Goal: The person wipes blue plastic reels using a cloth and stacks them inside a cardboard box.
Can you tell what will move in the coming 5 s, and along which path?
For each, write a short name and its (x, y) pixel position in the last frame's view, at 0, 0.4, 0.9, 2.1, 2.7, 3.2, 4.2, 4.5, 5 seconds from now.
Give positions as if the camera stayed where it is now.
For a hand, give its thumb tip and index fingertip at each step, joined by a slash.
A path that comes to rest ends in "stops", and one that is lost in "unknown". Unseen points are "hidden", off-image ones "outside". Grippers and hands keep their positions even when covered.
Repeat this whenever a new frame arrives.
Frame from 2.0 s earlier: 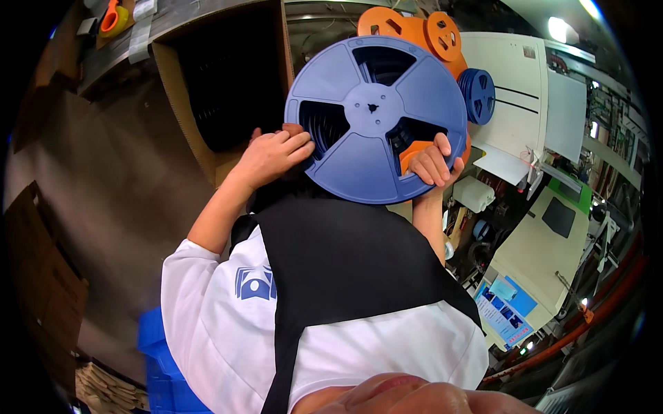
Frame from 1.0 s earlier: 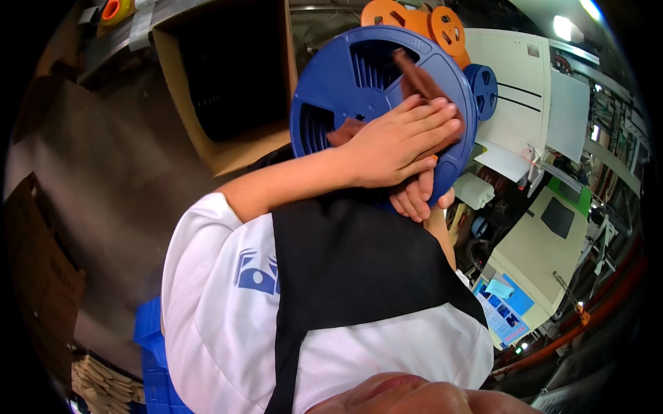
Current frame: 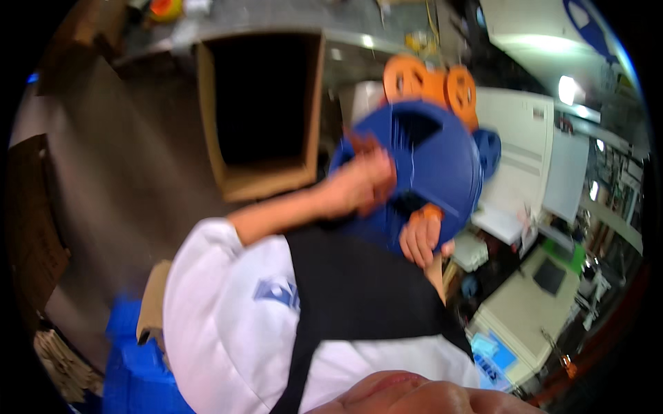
brown cloth: (377, 171) (323, 179) (312, 180) (234, 213) (229, 138) (237, 147) (301, 170) (293, 174) (254, 194)
stack of blue plastic reels: (409, 176) (410, 179) (399, 183) (394, 183) (394, 183) (397, 183) (383, 175) (385, 176) (391, 174)
blue plastic reel: (399, 174) (402, 173) (391, 165) (269, 128) (212, 100) hidden hidden hidden hidden
blue plastic reel: hidden hidden hidden hidden (384, 176) (388, 175) (375, 166) (370, 162) (271, 122)
left hand: (371, 180)/(381, 163) (308, 210)/(331, 191) (308, 199)/(329, 183) (225, 194)/(233, 180) (219, 131)/(214, 130) (227, 143)/(225, 131) (303, 213)/(326, 202) (298, 205)/(314, 190) (234, 191)/(237, 174)
right hand: (449, 252)/(435, 243) (463, 214)/(449, 211) (460, 182)/(443, 166) (436, 196)/(425, 184) (434, 206)/(426, 194) (436, 211)/(429, 198) (461, 208)/(446, 203) (464, 199)/(443, 192) (428, 176)/(413, 169)

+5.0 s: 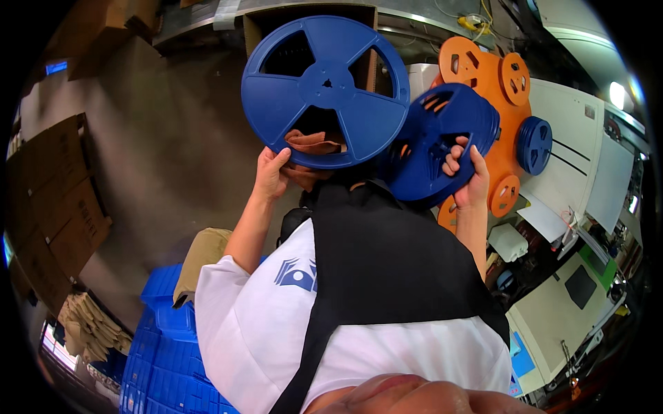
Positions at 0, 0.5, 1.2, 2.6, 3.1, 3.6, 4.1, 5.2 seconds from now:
brown cloth: (309, 153) (299, 146) (281, 99) (362, 136) (354, 143) (298, 144) (326, 157) (398, 112)
stack of blue plastic reels: (440, 143) (443, 149) (447, 157) (435, 147) (440, 162) (439, 152) (441, 126) (440, 136)
blue plastic reel: (326, 87) (310, 85) (267, 64) hidden hidden hidden hidden hidden
blue plastic reel: hidden (436, 142) (440, 149) (433, 140) (420, 132) (336, 96) (379, 115) (393, 133)
left hand: (289, 149)/(293, 134) (285, 144)/(285, 129) (273, 94)/(267, 85) (364, 180)/(385, 178) (346, 157)/(356, 140) (280, 141)/(284, 129) (307, 145)/(315, 135) (404, 159)/(426, 133)
right hand: (475, 148)/(461, 140) (479, 164)/(470, 156) (478, 177)/(471, 168) (511, 197)/(492, 187) (492, 159)/(470, 148) (474, 159)/(462, 155) (464, 147)/(450, 121) (457, 189)/(446, 137)

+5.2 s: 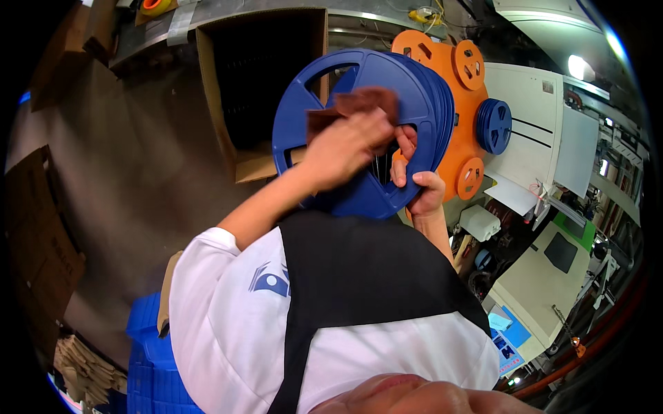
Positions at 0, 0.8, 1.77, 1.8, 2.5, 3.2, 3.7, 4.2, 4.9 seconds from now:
brown cloth: (354, 111) (361, 167) (321, 120) (321, 128) (362, 169) (305, 159) (270, 151) (219, 132) (226, 116)
stack of blue plastic reels: (399, 129) (393, 152) (390, 146) (390, 146) (394, 146) (394, 147) (402, 127) (389, 141) (392, 145)
blue plastic reel: (352, 132) (366, 140) (369, 141) (370, 141) (353, 135) (366, 131) (317, 98) (216, 106) (222, 88)
left hand: (365, 156)/(385, 128) (347, 213)/(372, 196) (337, 153)/(348, 129) (343, 168)/(358, 144) (359, 217)/(385, 203) (266, 133)/(283, 128) (251, 157)/(255, 137) (220, 139)/(208, 123) (230, 112)/(217, 98)
right hand: (422, 179)/(405, 130) (444, 183)/(428, 142) (442, 183)/(427, 141) (441, 183)/(426, 141) (433, 155)/(413, 131) (447, 168)/(432, 132) (446, 127)/(418, 115) (425, 140)/(409, 140) (431, 153)/(410, 152)

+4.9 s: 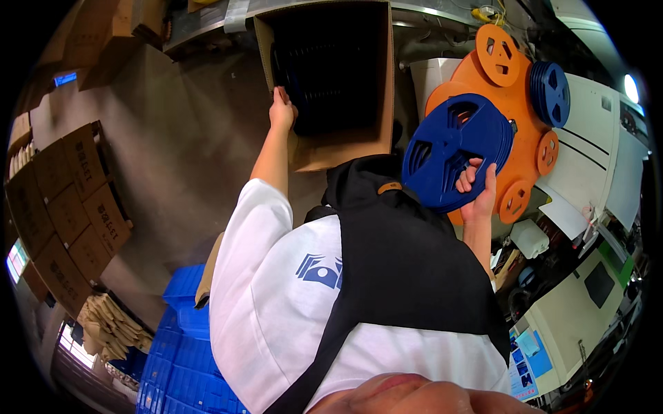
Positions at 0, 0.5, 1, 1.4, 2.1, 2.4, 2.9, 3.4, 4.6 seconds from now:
brown cloth: (289, 106) (373, 129) (369, 142) (354, 134) (306, 160) (296, 138) (287, 102) (298, 130) (385, 140)
stack of blue plastic reels: (457, 152) (447, 135) (447, 141) (460, 152) (455, 147) (452, 149) (455, 153) (460, 157) (450, 140)
blue plastic reel: (453, 145) (444, 124) (440, 131) (431, 121) (330, 94) (290, 106) (279, 80) hidden hidden
left hand: (293, 102)/(279, 87) (369, 175)/(387, 150) (366, 175)/(388, 162) (361, 163)/(371, 147) (296, 154)/(298, 139) (290, 139)/(284, 130) (281, 97)/(276, 98) (296, 131)/(296, 122) (379, 186)/(400, 160)
right hand: (494, 165)/(474, 161) (526, 180)/(504, 169) (526, 179)/(498, 164) (525, 167)/(484, 138) (499, 154)/(474, 148) (494, 157)/(470, 152) (496, 167)/(472, 162) (498, 169)/(476, 160) (523, 179)/(502, 176)

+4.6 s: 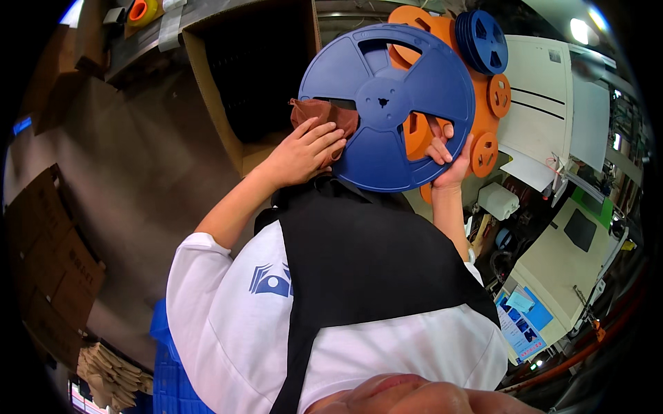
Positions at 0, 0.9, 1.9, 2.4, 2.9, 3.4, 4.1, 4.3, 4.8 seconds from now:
brown cloth: (324, 122) (277, 143) (225, 124) (227, 115) (249, 125) (373, 91) (314, 122) (297, 115) (295, 139)
blue plastic reel: (384, 105) (301, 78) (216, 94) (208, 74) hidden hidden hidden hidden hidden
blue plastic reel: hidden (409, 103) (399, 111) (400, 116) (394, 92) (339, 102) (374, 79) (367, 73) (317, 74)
left hand: (327, 170)/(343, 139) (254, 143)/(256, 129) (230, 126)/(226, 128) (220, 101)/(215, 106) (253, 132)/(251, 117) (391, 144)/(403, 108) (308, 151)/(329, 129) (303, 133)/(315, 110) (278, 137)/(280, 129)
right hand: (475, 134)/(452, 135) (475, 125)/(442, 114) (465, 128)/(433, 120) (464, 135)/(434, 125) (469, 131)/(441, 119) (446, 128)/(418, 142) (469, 113)/(448, 121) (475, 103)/(444, 102) (482, 119)/(452, 95)

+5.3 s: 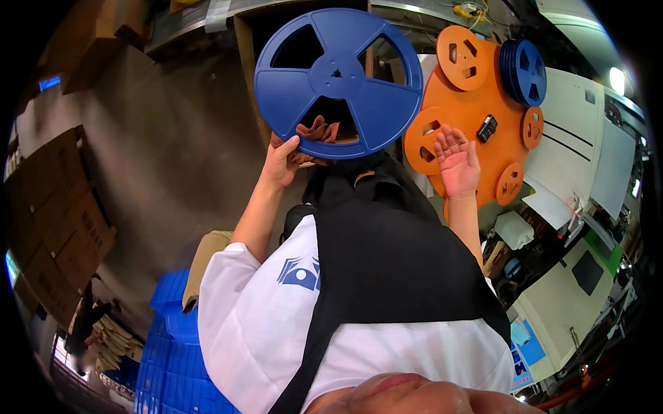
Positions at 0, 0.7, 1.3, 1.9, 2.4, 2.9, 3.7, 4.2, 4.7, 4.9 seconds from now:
brown cloth: (314, 137) (261, 119) (264, 145) (263, 115) (266, 113) (474, 127) (472, 119) stops
open cardboard box: (302, 83) (302, 83) (302, 83) (302, 83) (302, 83) (302, 83) (322, 101) (318, 115) stops
blue plastic reel: (338, 78) (256, 84) (255, 97) (256, 72) hidden hidden hidden hidden hidden hidden
left hand: (298, 137)/(301, 128) (262, 113)/(257, 115) (266, 139)/(260, 136) (266, 109)/(260, 107) (276, 104)/(271, 101) (278, 124)/(248, 113) (273, 152)/(264, 143) (284, 203)/(277, 189) (288, 197)/(282, 182) (297, 203)/(287, 189)
right hand: (473, 142)/(454, 131) (425, 153)/(413, 149) (297, 89)/(292, 72) (301, 70)/(280, 66) (298, 97)/(285, 70) (472, 123)/(483, 128) (381, 128)/(385, 121) (386, 155)/(388, 150) (381, 141)/(385, 138) (383, 145)/(388, 141)

